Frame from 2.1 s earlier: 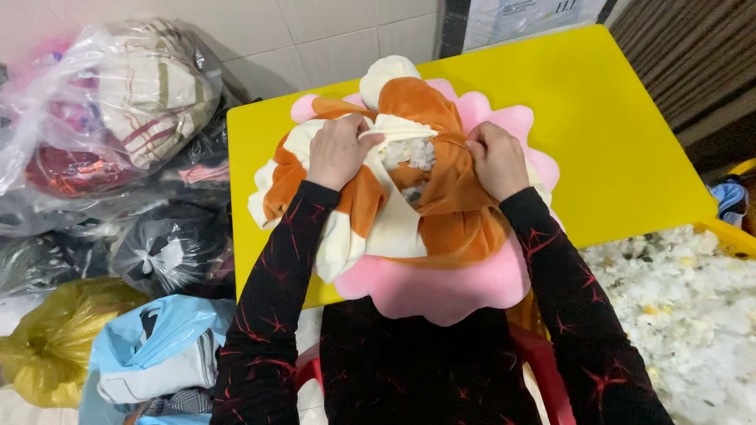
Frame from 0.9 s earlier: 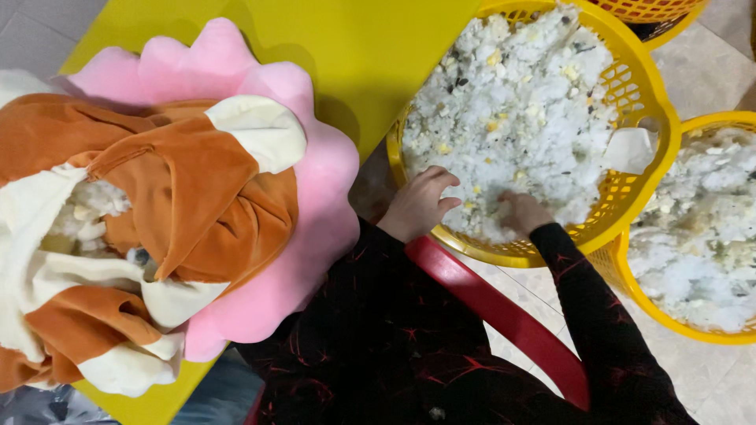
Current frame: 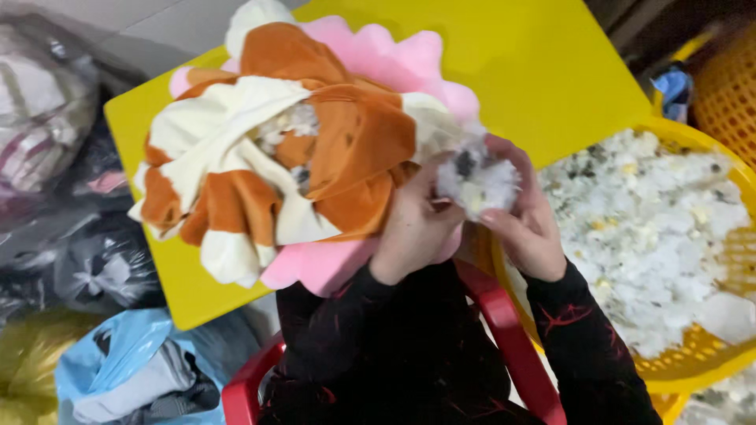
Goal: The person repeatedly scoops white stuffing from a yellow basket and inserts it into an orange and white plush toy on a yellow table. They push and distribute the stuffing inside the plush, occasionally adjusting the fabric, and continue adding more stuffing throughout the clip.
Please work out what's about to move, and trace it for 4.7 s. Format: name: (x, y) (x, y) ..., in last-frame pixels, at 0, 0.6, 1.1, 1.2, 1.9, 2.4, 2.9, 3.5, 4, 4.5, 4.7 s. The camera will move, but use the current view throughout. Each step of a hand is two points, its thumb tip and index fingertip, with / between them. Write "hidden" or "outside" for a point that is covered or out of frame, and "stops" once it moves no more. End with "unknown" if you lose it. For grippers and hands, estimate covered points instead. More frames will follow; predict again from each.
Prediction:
orange and white plush toy with pink mane: (307, 159) (332, 171) (341, 166) (343, 164) (328, 173) (334, 171) (328, 177) (338, 166) (333, 163) (284, 141) (284, 141)
clump of white stuffing: (477, 179) (272, 159) (298, 141) (301, 151) (271, 172) (271, 172) (256, 175) (277, 142) (290, 139) (240, 134) (240, 134)
left hand: (471, 203)/(463, 152) (278, 176)/(227, 133) (287, 159)/(244, 116) (255, 142)/(245, 121) (240, 199)/(205, 189) (198, 196)/(189, 192) (183, 175)/(175, 174) (290, 154)/(200, 127) (272, 184)/(234, 123) (446, 200)/(446, 174) (550, 238)/(560, 211)
right hand: (486, 214)/(498, 143) (298, 175)/(282, 144) (324, 154)/(282, 77) (312, 165)/(265, 93) (315, 162)/(270, 97) (271, 114)/(237, 87) (259, 171)/(254, 161) (292, 140)/(237, 98) (348, 141)/(305, 70) (584, 245)/(599, 201) (554, 294)/(571, 248)

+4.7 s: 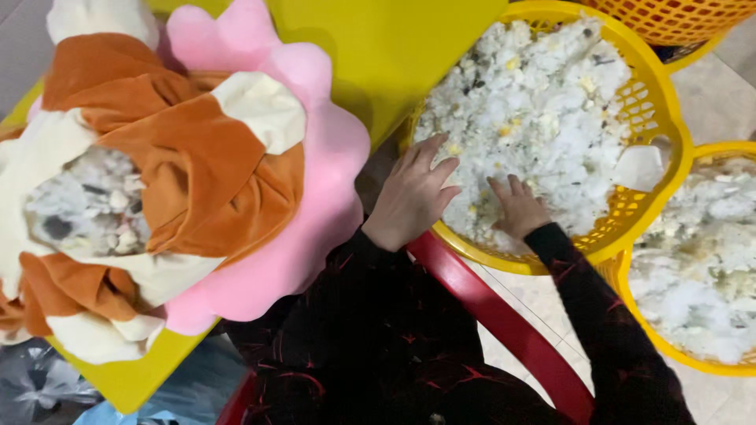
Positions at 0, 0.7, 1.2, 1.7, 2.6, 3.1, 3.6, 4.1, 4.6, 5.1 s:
orange and white plush toy with pink mane: (165, 183) (165, 183) (165, 183) (211, 186) (233, 181) (230, 183) (225, 177) (208, 180) (229, 170) (225, 149)
clump of white stuffing: hidden (506, 191) (480, 153) (123, 178) (156, 197) (171, 200) (169, 198) hidden hidden hidden
left hand: (458, 188)/(457, 159) (510, 202)/(508, 172) (466, 175)/(465, 141) (111, 266)/(40, 216) (141, 245)/(131, 231) (154, 243)/(137, 226) (83, 298)/(59, 299) outside (227, 293)/(119, 291) (29, 244)/(12, 238)
right hand: (495, 227)/(495, 178) (515, 208)/(519, 182) (495, 184)/(503, 131) (181, 238)/(129, 208) (176, 216)/(146, 212) (174, 167)/(176, 152) (227, 186)/(214, 154) (129, 128)/(130, 112) (293, 201)/(246, 178) (166, 99)/(144, 84)

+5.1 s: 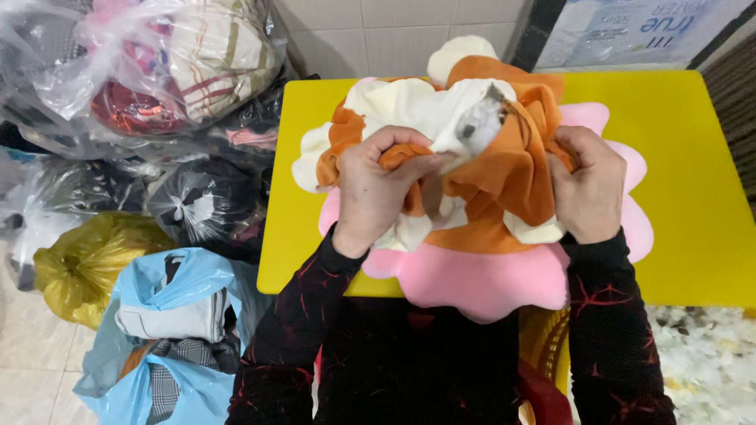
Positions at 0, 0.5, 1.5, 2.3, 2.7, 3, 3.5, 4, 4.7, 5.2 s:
orange and white plush toy with pink mane: (470, 183) (461, 185) (465, 194) (460, 190) (456, 188) (459, 190) (453, 188) (452, 185) (453, 186) (463, 188)
left hand: (427, 167)/(421, 156) (392, 179)/(391, 175) (447, 222)/(444, 204) (417, 234)/(414, 155) (456, 211)/(437, 137) (398, 137)/(400, 121) (433, 185)/(400, 166) (427, 178)/(412, 175) (434, 193)/(434, 192) (423, 178)/(410, 181)
right hand: (551, 158)/(553, 141) (499, 244)/(510, 208) (533, 248)/(535, 198) (506, 241)/(508, 180) (484, 222)/(498, 155) (469, 224)/(481, 139) (449, 172)/(440, 105) (475, 156)/(453, 108) (468, 175)/(477, 170) (447, 159)/(454, 104)

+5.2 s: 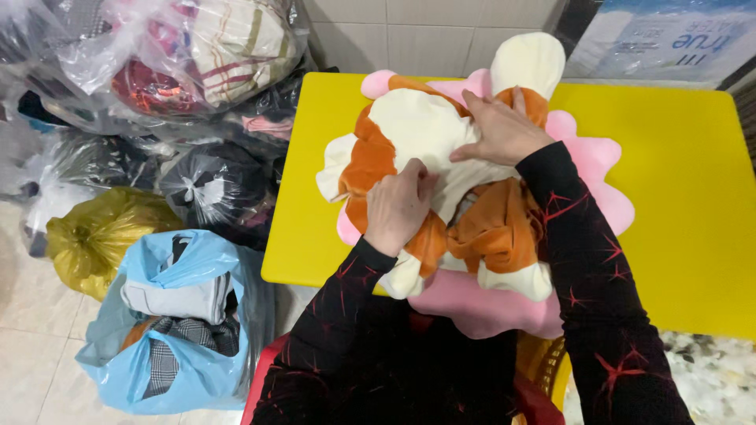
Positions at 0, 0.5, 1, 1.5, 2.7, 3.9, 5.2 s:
orange and white plush toy with pink mane: (470, 191) (459, 197) (456, 195) (456, 200) (460, 203) (461, 200) (464, 195)
left hand: (434, 179)/(420, 181) (431, 186)/(413, 144) (441, 203)/(436, 187) (432, 190)/(375, 151) (444, 178)/(367, 118) (423, 159)/(382, 129) (406, 161)/(379, 131)
right hand: (458, 161)/(468, 107) (451, 141)/(471, 140) (449, 163)/(444, 133) (449, 132)/(445, 129) (451, 159)/(438, 89) (433, 127)/(449, 104) (421, 158)/(437, 118)

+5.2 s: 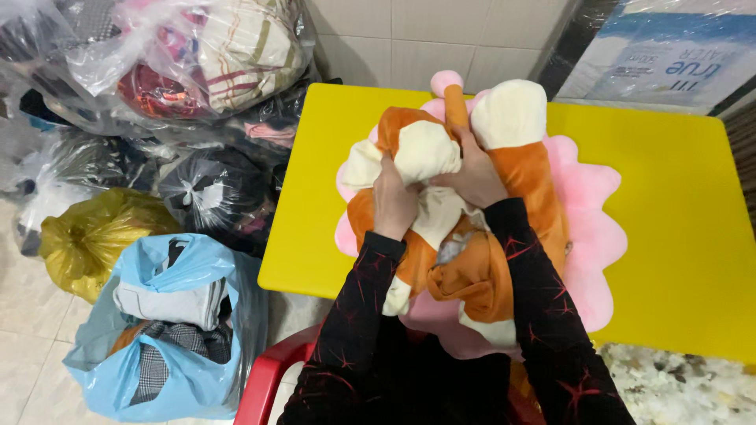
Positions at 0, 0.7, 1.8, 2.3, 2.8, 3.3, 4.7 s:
orange and white plush toy with pink mane: (475, 215) (467, 222) (464, 232) (475, 222) (475, 223) (484, 225) (486, 228)
left hand: (417, 178)/(391, 148) (435, 198)/(370, 150) (440, 193)/(408, 176) (450, 155)/(444, 146) (480, 178)/(448, 134) (479, 156)/(465, 128) (441, 163)/(432, 145)
right hand: (432, 176)/(450, 136) (450, 216)/(444, 195) (502, 169)/(493, 145) (505, 152)/(490, 150) (503, 89)/(500, 66) (498, 180)/(503, 140) (561, 132)/(575, 110)

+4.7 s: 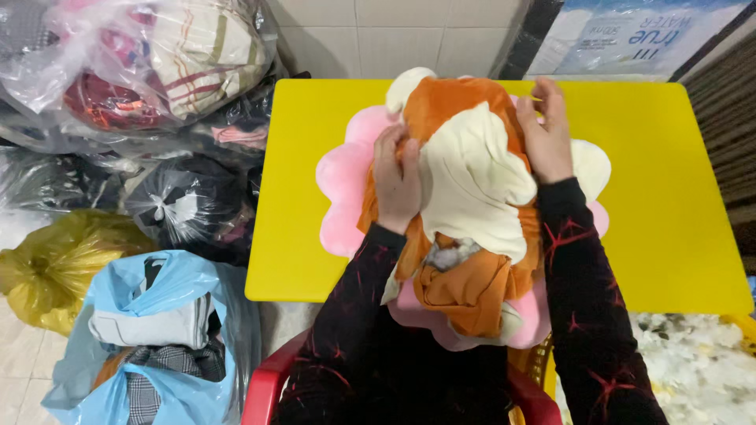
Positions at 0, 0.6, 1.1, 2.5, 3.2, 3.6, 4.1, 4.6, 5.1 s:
orange and white plush toy with pink mane: (463, 203) (460, 207) (470, 209) (470, 183) (435, 208) (434, 205) (442, 204) stops
left hand: (416, 141)/(406, 125) (414, 155)/(361, 114) (481, 217)/(453, 152) (404, 121)/(398, 118) (494, 269)/(492, 200) (469, 226)/(467, 196) (503, 186)/(500, 137) (464, 145)/(435, 170) (486, 128)/(486, 116)
right hand: (529, 105)/(541, 84) (466, 176)/(494, 90) (506, 242)/(526, 182) (596, 166)/(609, 175) (475, 90)/(485, 66) (533, 138)/(534, 142) (512, 168)/(528, 134) (489, 145)/(484, 141) (507, 137)/(502, 123)

